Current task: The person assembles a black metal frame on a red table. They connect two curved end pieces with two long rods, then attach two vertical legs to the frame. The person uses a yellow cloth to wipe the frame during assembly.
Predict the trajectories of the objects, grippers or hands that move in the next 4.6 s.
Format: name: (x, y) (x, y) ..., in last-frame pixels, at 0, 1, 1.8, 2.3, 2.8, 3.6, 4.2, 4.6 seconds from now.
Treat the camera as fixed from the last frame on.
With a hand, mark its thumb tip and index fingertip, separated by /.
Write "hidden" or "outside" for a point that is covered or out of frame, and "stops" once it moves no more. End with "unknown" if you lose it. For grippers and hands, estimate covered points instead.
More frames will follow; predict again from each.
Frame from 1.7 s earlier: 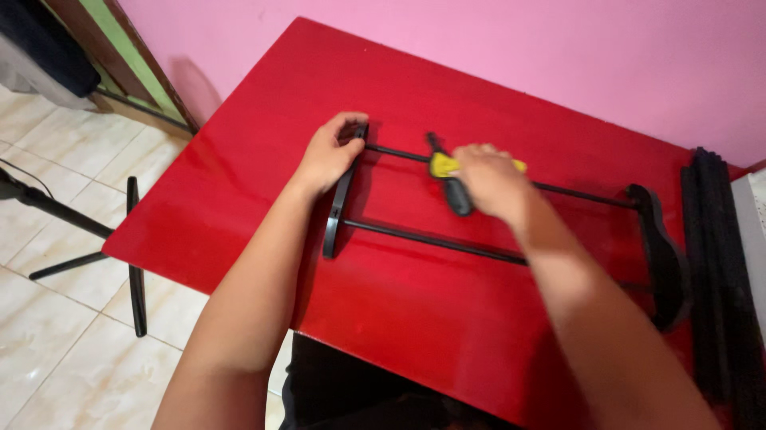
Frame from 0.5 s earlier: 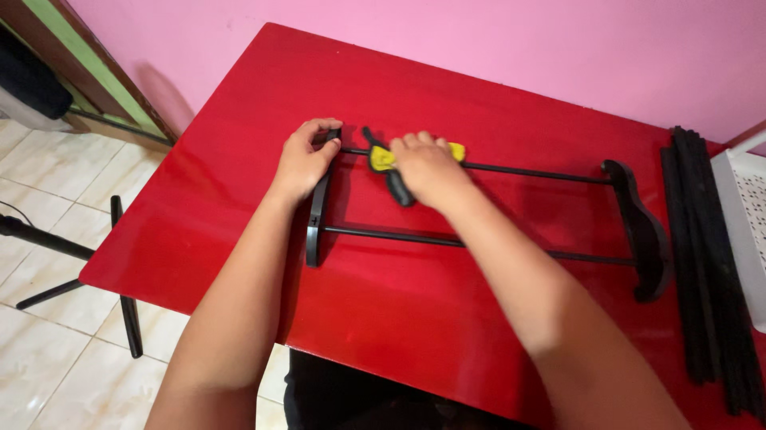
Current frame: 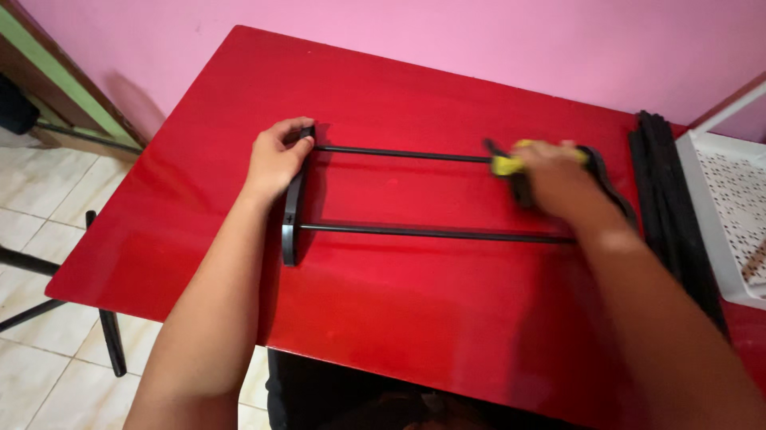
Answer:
yellow cloth with dark trim: (517, 167) (344, 191) (368, 235) (416, 240) (458, 249) (502, 254) (510, 249) (538, 254)
black base frame with curved ends and two rods: (452, 197) (489, 194) (484, 194) (486, 196) (489, 201) (492, 198) (482, 197) (457, 191)
left hand: (309, 141)/(309, 123) (339, 136)/(336, 117) (337, 136)/(338, 118) (338, 136)/(336, 113) (414, 251)/(437, 199) (439, 249)/(435, 201) (442, 245)/(450, 202) (459, 242)/(470, 220)
right hand: (528, 169)/(517, 155) (359, 184)/(346, 172) (363, 246)/(368, 237) (411, 244)/(399, 221) (465, 260)/(445, 226) (498, 250)/(491, 229) (505, 249)/(498, 230) (524, 252)/(517, 231)

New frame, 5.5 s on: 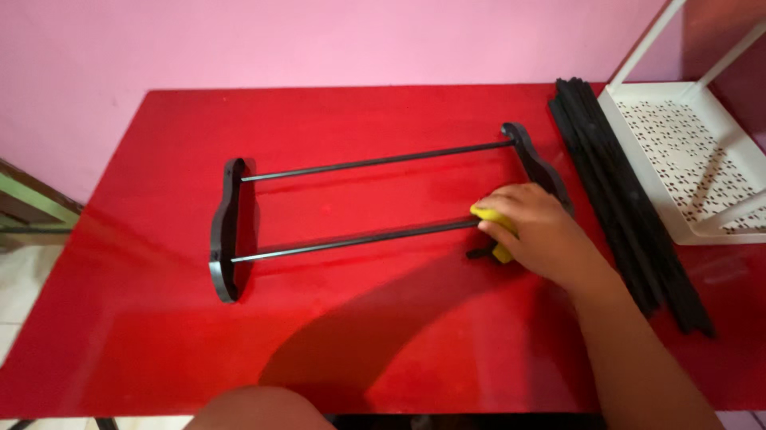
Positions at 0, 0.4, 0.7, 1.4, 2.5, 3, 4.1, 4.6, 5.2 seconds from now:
yellow cloth with dark trim: (494, 229) (505, 233) (499, 234) (488, 230) (554, 196) (604, 177) (556, 180) stops
black leg bar with holes: hidden hidden hidden hidden hidden hidden (532, 82) (472, 166) (483, 190)
left hand: (398, 235)/(401, 207) (391, 232)/(393, 208) (395, 238)/(399, 214) (486, 350)/(498, 324) (418, 232)/(422, 217) (420, 232)/(419, 218) (424, 215)/(412, 179) (397, 211)/(357, 165) (401, 217)/(389, 202)
right hand: (482, 228)/(478, 209) (493, 240)/(486, 217) (490, 235)/(480, 215) (489, 236)/(477, 212) (549, 203)/(536, 162) (588, 173)/(620, 144) (580, 170)/(570, 157) (547, 186)/(529, 175) (561, 176)/(543, 162)

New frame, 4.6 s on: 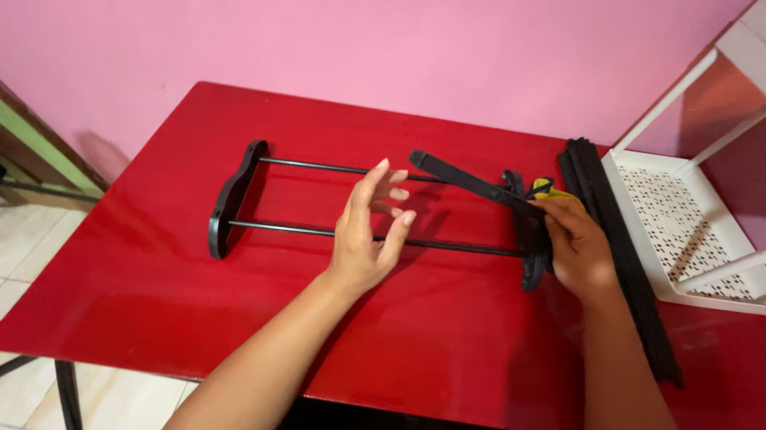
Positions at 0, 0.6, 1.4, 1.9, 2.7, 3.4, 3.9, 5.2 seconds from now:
black leg bar with holes: (481, 188) (471, 210) (606, 202) (638, 223) (642, 193) (645, 189) (641, 190) (618, 186)
left hand: (409, 211)/(382, 161) (412, 216)/(405, 199) (394, 194)/(397, 198) (451, 246)/(455, 240) (436, 275)/(450, 240) (438, 277)/(451, 241) (436, 276)/(451, 238) (436, 271)/(446, 236)
right hand: (548, 216)/(532, 204) (562, 209)/(547, 193) (501, 240)/(514, 221) (528, 236)/(520, 225) (551, 248)/(550, 241) (553, 248)/(551, 237) (549, 248)/(550, 236) (543, 240)/(551, 225)

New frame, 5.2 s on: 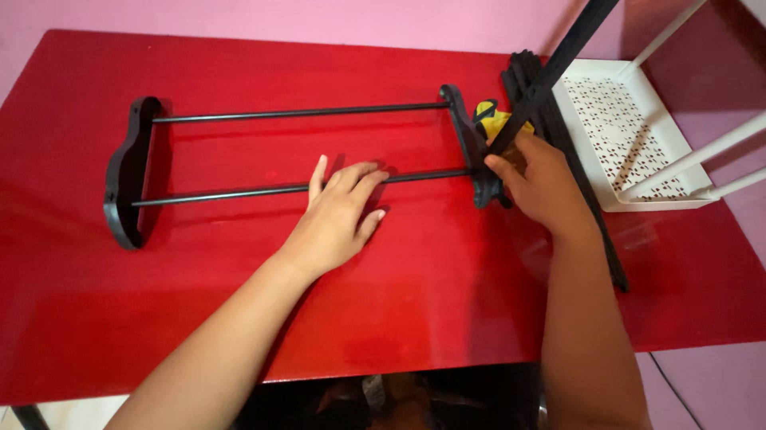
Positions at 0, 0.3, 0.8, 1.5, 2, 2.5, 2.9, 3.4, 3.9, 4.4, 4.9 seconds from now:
black leg bar with holes: (553, 72) (570, 52) stops
black leg bar with holes: hidden hidden hidden (574, 161) (632, 46) (590, 41) (454, 80) (296, 131) (300, 139) (298, 141) (261, 105)
left hand: (382, 214)/(385, 174) (379, 215)/(384, 176) (379, 215)/(385, 175) (378, 217)/(384, 177) (380, 217)/(385, 176) (377, 198)/(373, 145) (340, 168)/(306, 108) (245, 116)/(252, 107) (188, 117)/(206, 109) (178, 106)/(196, 128) (326, 146)/(314, 117)
right hand: (489, 160)/(496, 142) (559, 146)/(568, 131) (573, 171)/(579, 150) (558, 164)/(562, 150) (624, 116)/(616, 114) (592, 139)/(583, 138) (517, 142)/(519, 141) (428, 178)/(419, 153) (450, 172)/(465, 150) (444, 178)/(459, 161) (434, 180)/(441, 173)

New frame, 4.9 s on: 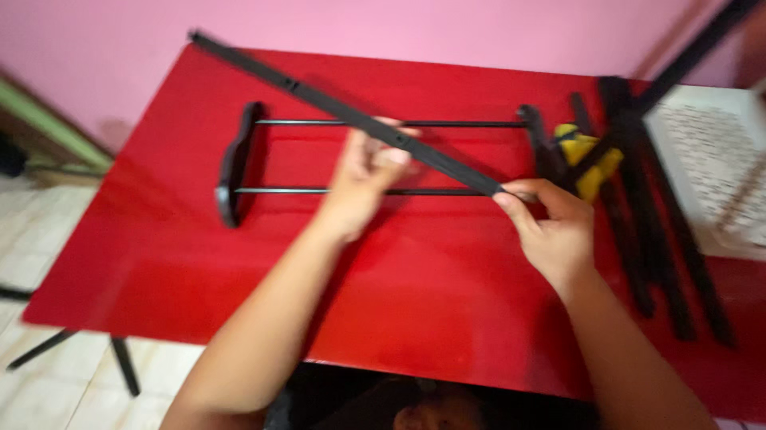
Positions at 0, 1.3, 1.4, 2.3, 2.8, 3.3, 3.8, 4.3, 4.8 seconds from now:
black leg bar with holes: (349, 116) (155, 85) (155, 84) (197, 91) (190, 98) (198, 84) (172, 28) (170, 62) (144, 59)
left hand: (401, 155)/(392, 129) (221, 155)/(209, 130) (221, 156)/(210, 128) (231, 151)/(220, 117) (234, 152)/(224, 133) (236, 153)/(234, 147) (212, 88)/(224, 119) (197, 93)/(217, 127) (206, 114)/(220, 138)
right hand: (500, 193)/(507, 187) (480, 197)/(471, 188) (479, 197)/(470, 189) (457, 223)/(448, 186) (464, 218)/(453, 185) (464, 214)/(454, 184) (463, 212)/(451, 188) (462, 214)/(451, 188) (594, 173)/(592, 167)

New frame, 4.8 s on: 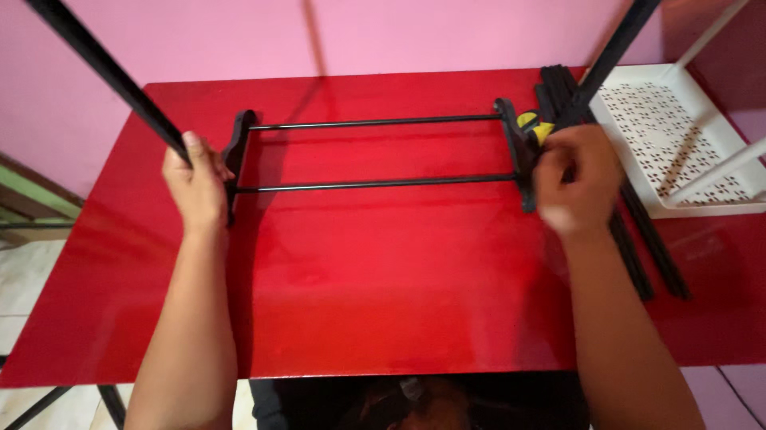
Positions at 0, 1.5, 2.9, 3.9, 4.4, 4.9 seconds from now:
black leg bar with holes: (122, 84) (139, 76) (113, 41) (144, 70) (139, 66) (72, 65)
thin black round rod: (543, 96) (531, 143) (311, 148) (328, 113) (322, 115) (341, 105)
left hand: (186, 131)/(202, 152) (140, 135)/(191, 135) (169, 128)/(152, 95) (178, 126)/(154, 93) (176, 124)/(144, 94) (136, 135)/(75, 113)
right hand: (555, 149)/(552, 143) (519, 163)/(519, 144) (413, 180)/(398, 156) (420, 122)/(412, 118) (400, 122)/(398, 113) (607, 24)/outside

